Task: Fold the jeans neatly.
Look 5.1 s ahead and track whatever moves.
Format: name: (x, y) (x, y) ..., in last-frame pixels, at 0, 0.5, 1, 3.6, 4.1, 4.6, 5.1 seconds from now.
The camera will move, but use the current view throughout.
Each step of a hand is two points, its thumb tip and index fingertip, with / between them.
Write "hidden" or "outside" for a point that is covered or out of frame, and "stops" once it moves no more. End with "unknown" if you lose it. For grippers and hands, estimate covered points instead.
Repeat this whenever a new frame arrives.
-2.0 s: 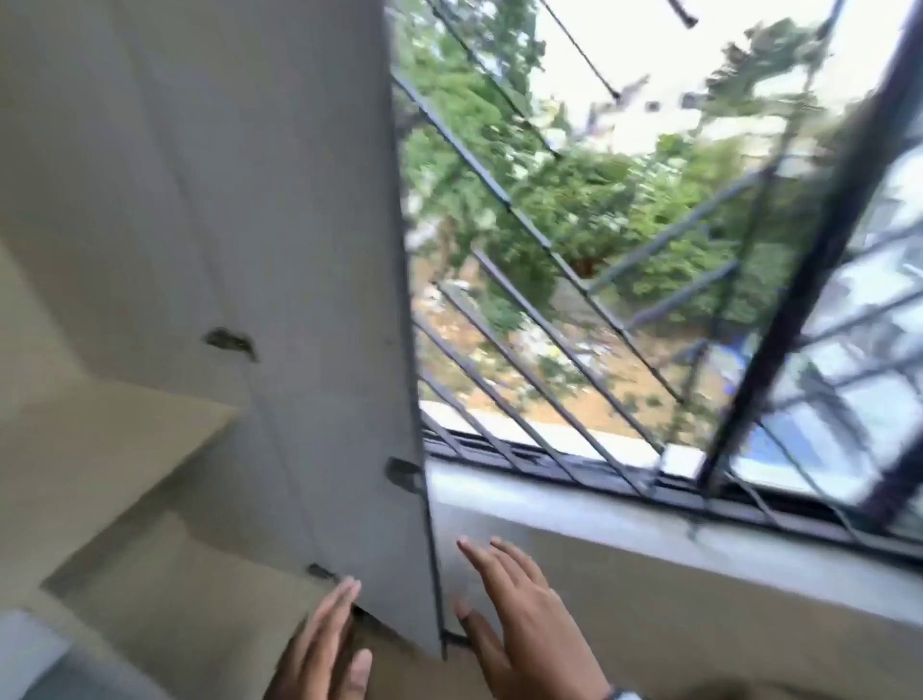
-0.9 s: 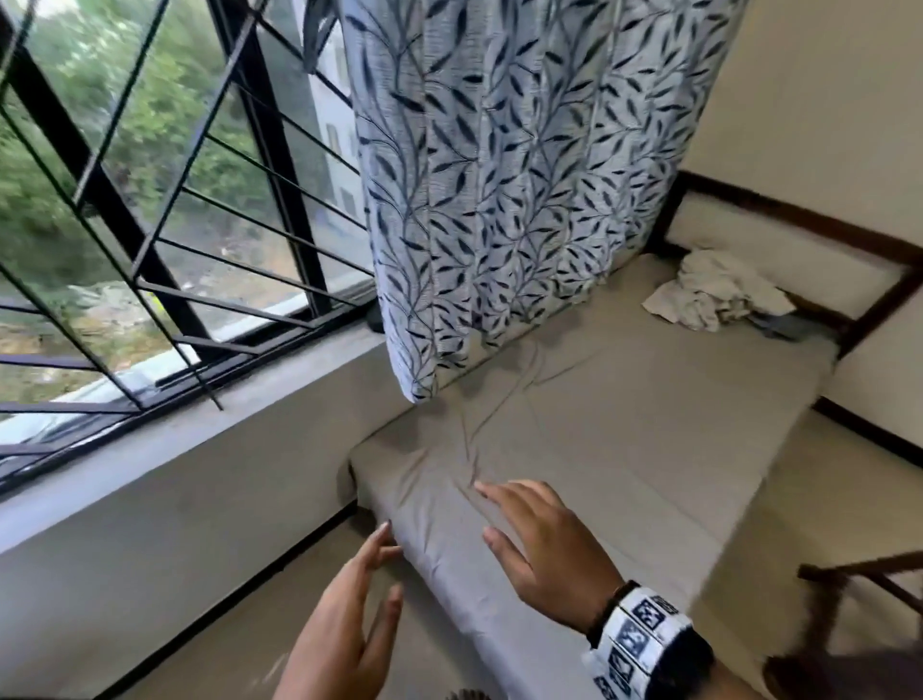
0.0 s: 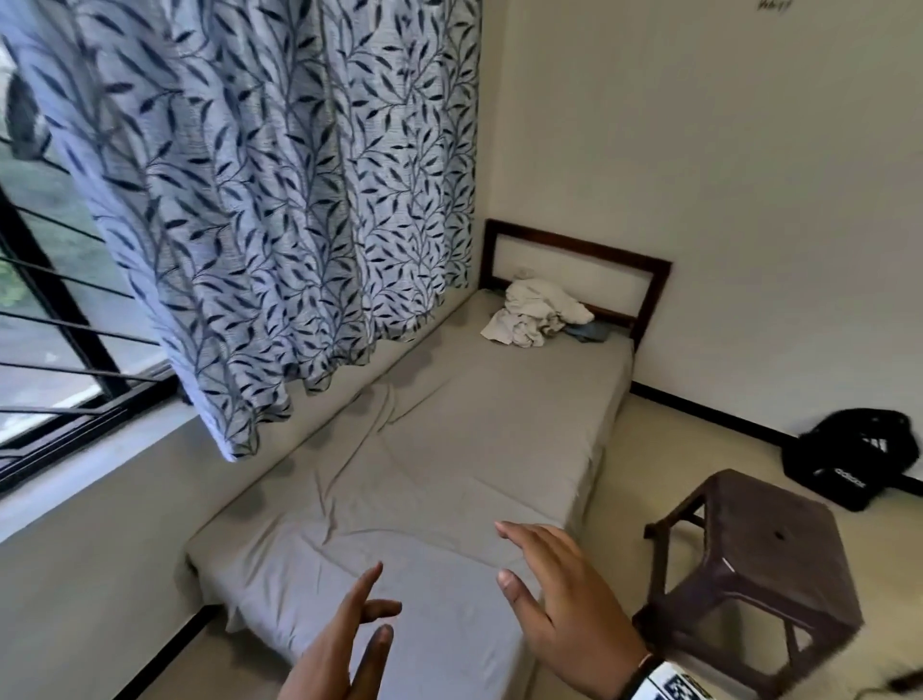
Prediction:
light blue jeans: (587, 332) (587, 332) (587, 332) (591, 241) (563, 220) (530, 195) (550, 223)
left hand: (390, 625)/(380, 565) (546, 515)/(529, 469) (612, 438)/(600, 407) unknown
right hand: (505, 573)/(497, 525) (676, 515)/(660, 476) (740, 448)/(724, 422) (598, 244)/(588, 231) unknown

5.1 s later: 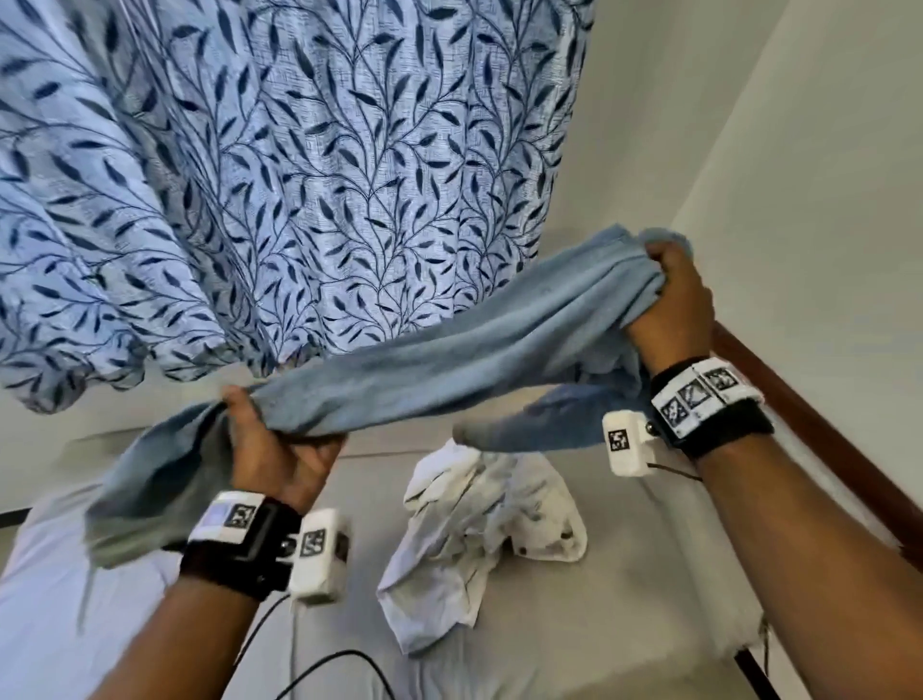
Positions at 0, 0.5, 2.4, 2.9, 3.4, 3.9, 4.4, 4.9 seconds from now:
light blue jeans: (447, 361) (441, 444) (374, 567) (412, 502) (394, 505) (403, 639) (391, 627) (380, 637)
crumpled white shirt: (473, 531) (473, 531) (584, 447) (601, 480) stops
left hand: (232, 379)/(310, 363) (445, 491)/(433, 464) (347, 572)/(346, 562) (395, 444)/(360, 409) (189, 388)/(186, 342) (385, 562)/(392, 528) (344, 556)/(373, 538) (283, 564)/(307, 529)
right hand: (620, 264)/(629, 255) (460, 357)/(472, 297) (612, 488)/(608, 480) (409, 576)/(421, 497) (481, 401)/(469, 395) (413, 501)/(403, 505) (458, 641)/(442, 562) (465, 582)/(444, 564)

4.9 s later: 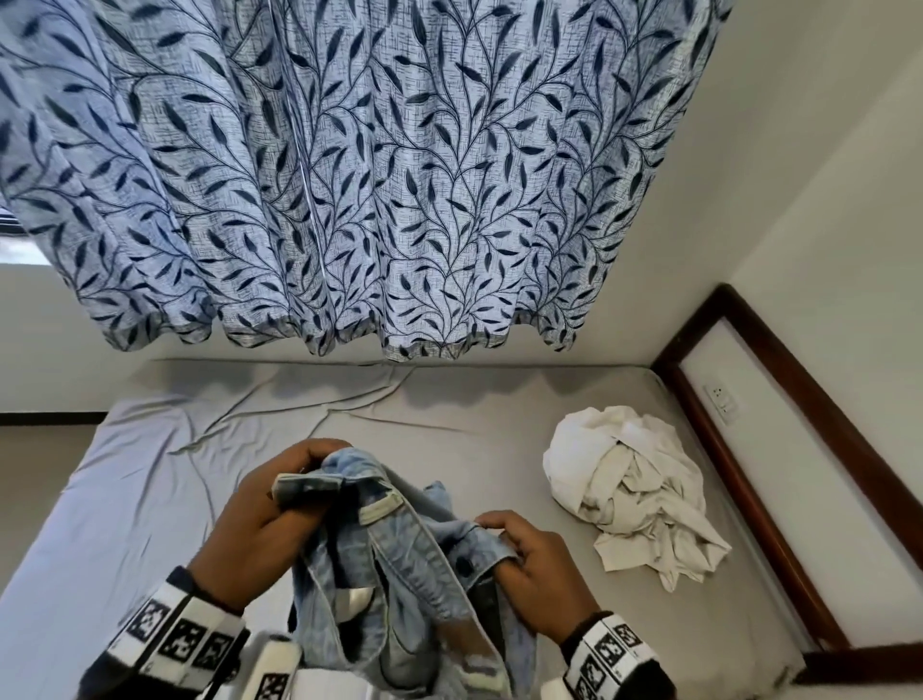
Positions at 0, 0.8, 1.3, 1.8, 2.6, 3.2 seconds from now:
light blue jeans: (408, 577) (415, 604) (426, 633) (433, 641) (445, 644) (448, 627)
left hand: (336, 488)/(362, 461) (400, 504)/(388, 523) (435, 525)/(445, 533) (463, 556)/(461, 553) (475, 557)/(487, 536) (439, 537)/(461, 512)
right hand: (491, 551)/(474, 528) (481, 549)/(483, 545) (470, 579)/(459, 574) (492, 566)/(478, 561) (488, 548)/(474, 524) (486, 533)/(485, 510)

